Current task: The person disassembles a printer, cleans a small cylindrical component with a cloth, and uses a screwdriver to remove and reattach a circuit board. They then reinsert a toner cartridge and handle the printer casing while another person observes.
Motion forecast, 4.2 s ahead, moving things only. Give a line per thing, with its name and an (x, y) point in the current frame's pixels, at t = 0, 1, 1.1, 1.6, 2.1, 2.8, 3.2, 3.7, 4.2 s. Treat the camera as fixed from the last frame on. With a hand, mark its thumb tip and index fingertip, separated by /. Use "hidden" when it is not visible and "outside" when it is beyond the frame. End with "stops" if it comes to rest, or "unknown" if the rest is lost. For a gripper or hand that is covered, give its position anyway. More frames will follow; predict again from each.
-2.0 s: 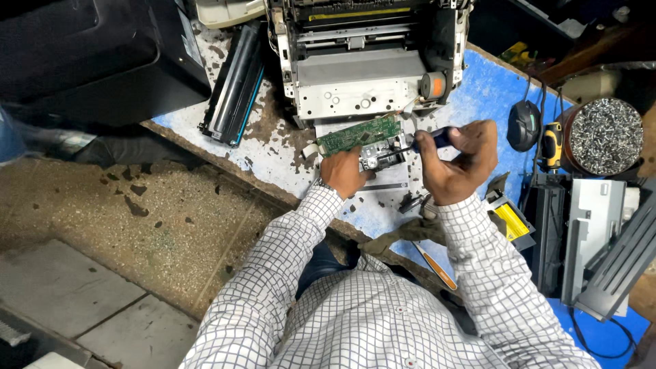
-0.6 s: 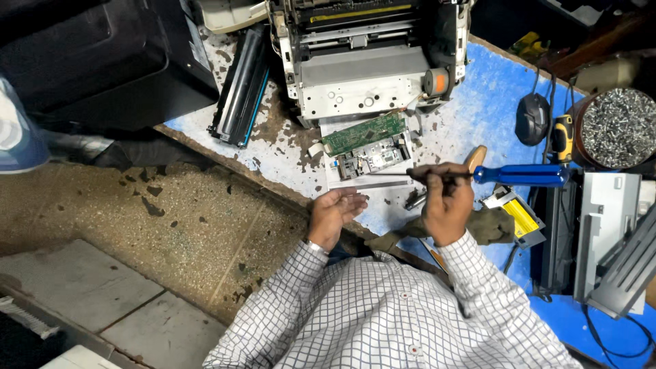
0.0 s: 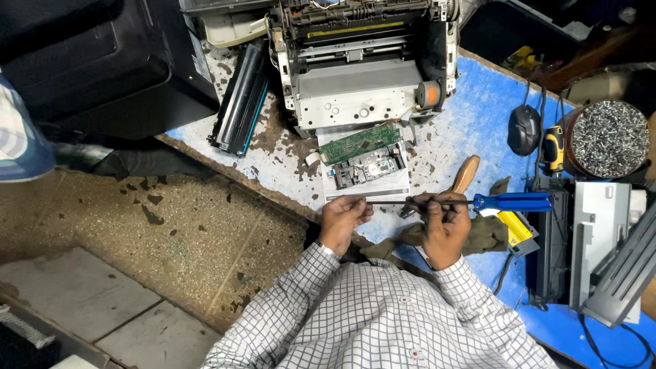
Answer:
black laser scanner unit: (368, 168) (373, 169) (371, 167) (358, 180) (385, 193) (389, 226) (396, 227) (391, 222) (385, 229)
left hand: (362, 204)/(366, 202) (362, 196)/(359, 168) (359, 193)/(354, 163) (332, 182)/(330, 178) (351, 193)/(351, 194) (341, 200)/(348, 192) (340, 195)/(351, 196) (347, 201)/(353, 196) (355, 216)/(358, 212)
right hand: (433, 201)/(436, 199) (460, 205)/(473, 194) (430, 195)/(440, 183) (352, 197)/(340, 167) (372, 220)/(363, 176) (373, 253)/(385, 192) (374, 253)/(392, 190) (371, 250)/(389, 191) (377, 255)/(378, 200)

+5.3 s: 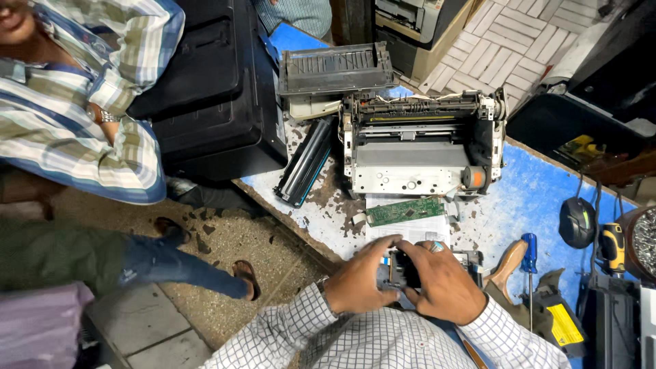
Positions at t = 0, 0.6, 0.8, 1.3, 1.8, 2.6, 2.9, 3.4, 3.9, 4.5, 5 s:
black laser scanner unit: (415, 270) (423, 198) (408, 168) (406, 173) stops
green and tan circuit board: (405, 211) (405, 211) (405, 211) (412, 203) (409, 214) (397, 213) (400, 214) (403, 216) (403, 216) (413, 218) (416, 223)
left hand: (393, 281)/(393, 240) (401, 216)/(409, 176) (391, 191)/(388, 153) (397, 189)/(407, 155) (402, 190)/(413, 163) (430, 194)/(426, 189) (423, 183)/(425, 182) (421, 185)/(423, 185) (429, 183)/(421, 184) (436, 181)/(428, 186) (437, 185)/(431, 181)
right hand: (407, 292)/(398, 237) (435, 227)/(461, 196) (478, 212)/(500, 199) (440, 208)/(454, 196) (451, 213)/(454, 207) (451, 211)/(452, 200) (453, 216)/(454, 204) (453, 217)/(456, 205) (454, 216)/(457, 205) stops

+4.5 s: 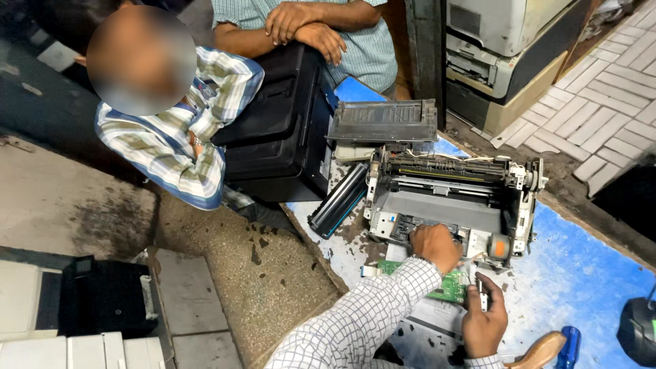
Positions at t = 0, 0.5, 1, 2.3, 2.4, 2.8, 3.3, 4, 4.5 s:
green and tan circuit board: (430, 282) (432, 288) (422, 279) (421, 230) stops
left hand: (458, 249)/(449, 252) (458, 254)/(454, 248) (422, 286)/(425, 271) (410, 243)/(439, 216) (406, 245)/(436, 216) (416, 250)/(438, 215) (422, 254)/(437, 214) (418, 252)/(432, 212) (368, 193)/(367, 183)
right hand: (474, 290)/(480, 279) (474, 288)/(482, 280) (479, 282)/(477, 282) (479, 294)/(493, 285) (474, 301)/(489, 291) (469, 264)/(479, 248) (461, 240)/(465, 234) (451, 238)/(451, 235) (410, 286)/(417, 274)

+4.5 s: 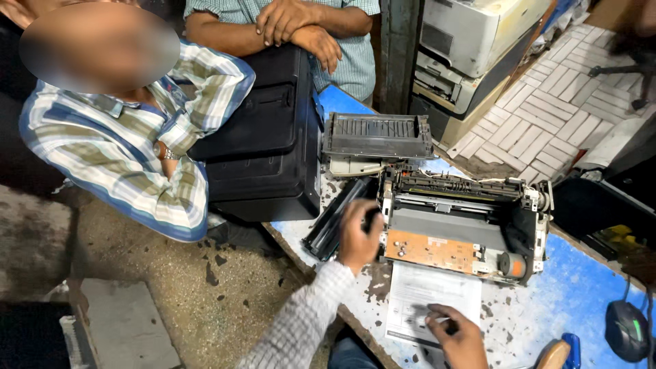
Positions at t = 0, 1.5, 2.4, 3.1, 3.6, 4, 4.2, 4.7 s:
open printer chassis: (461, 223) (540, 273) (565, 265) (574, 269) (581, 271) (580, 271) (580, 277) (578, 278)
left hand: (385, 218)/(381, 206) (540, 226)/(519, 196) (578, 221)/(561, 190) (598, 223)/(580, 191) (606, 225)/(590, 194) (607, 227)/(591, 189) (610, 233)/(593, 195) (604, 237)/(586, 195)
right hand: (430, 314)/(433, 298) (621, 345)/(623, 318) (621, 326)/(600, 310) (644, 330)/(613, 302) (651, 334)/(626, 308) (638, 333)/(619, 310) (644, 339)/(623, 316) (630, 329)/(610, 315)

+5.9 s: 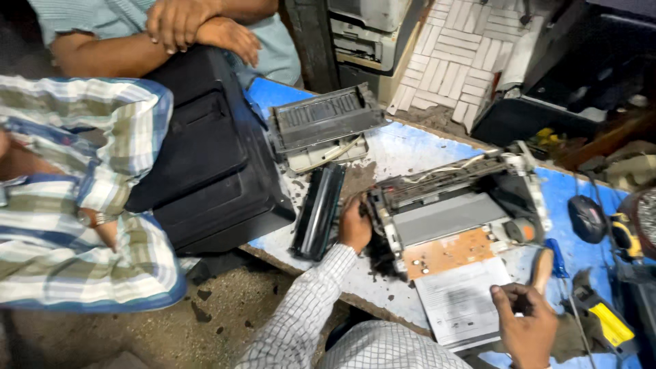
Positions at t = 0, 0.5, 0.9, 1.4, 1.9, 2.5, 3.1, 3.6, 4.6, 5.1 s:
open printer chassis: (453, 213) (468, 209) (468, 209) (468, 209) (468, 209) (468, 209) (468, 209) (468, 209) (471, 195) (477, 207)
black toner cartridge: (318, 210) (321, 193) (337, 215) (333, 233) (520, 251) (495, 221) (475, 217) (445, 199) (443, 187) (442, 196)
left hand: (366, 212)/(364, 193) (333, 218)/(304, 190) (324, 197)/(314, 199) (318, 240)/(310, 229) (499, 263)/(501, 251) (494, 234)/(493, 222) (483, 241)/(481, 224) (449, 224)/(446, 221) (452, 207)/(454, 195) (437, 228)/(421, 218)
right hand: (496, 291)/(503, 293) (478, 291)/(488, 295) (462, 308)/(472, 299) (523, 343)/(532, 333) (589, 333)/(592, 326) (586, 299)/(587, 290) outside (565, 240)/(583, 221) (542, 216)/(561, 196) (525, 204)/(544, 166)

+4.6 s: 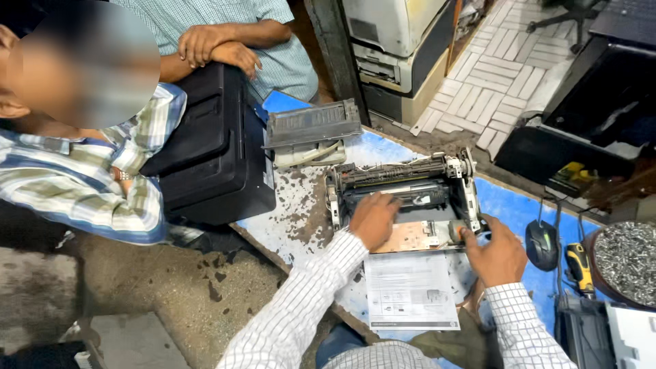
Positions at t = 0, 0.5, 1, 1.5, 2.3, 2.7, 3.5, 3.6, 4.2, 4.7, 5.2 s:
open printer chassis: (404, 203) (410, 215) (406, 210) (400, 210) stops
black power cable: hidden hidden hidden hidden outside outside (497, 257) (433, 201) (372, 158) (383, 169) (383, 166)
left hand: (388, 212)/(393, 203) (372, 228)/(362, 218) (368, 228)/(357, 212) (372, 235)/(360, 217) (444, 342)/(441, 330) outside/(481, 368) (425, 323)/(428, 315) (392, 231)/(397, 231) (366, 183)/(370, 179) (373, 191)/(372, 186) (374, 193)/(376, 188)
right hand: (464, 229)/(483, 213) (444, 214)/(459, 182) (445, 203)/(456, 176) (470, 224)/(472, 211) outside outside (500, 287)/(512, 254) (432, 261)/(440, 235) (365, 265)/(368, 242) (354, 261)/(364, 239) (336, 192)/(343, 180)

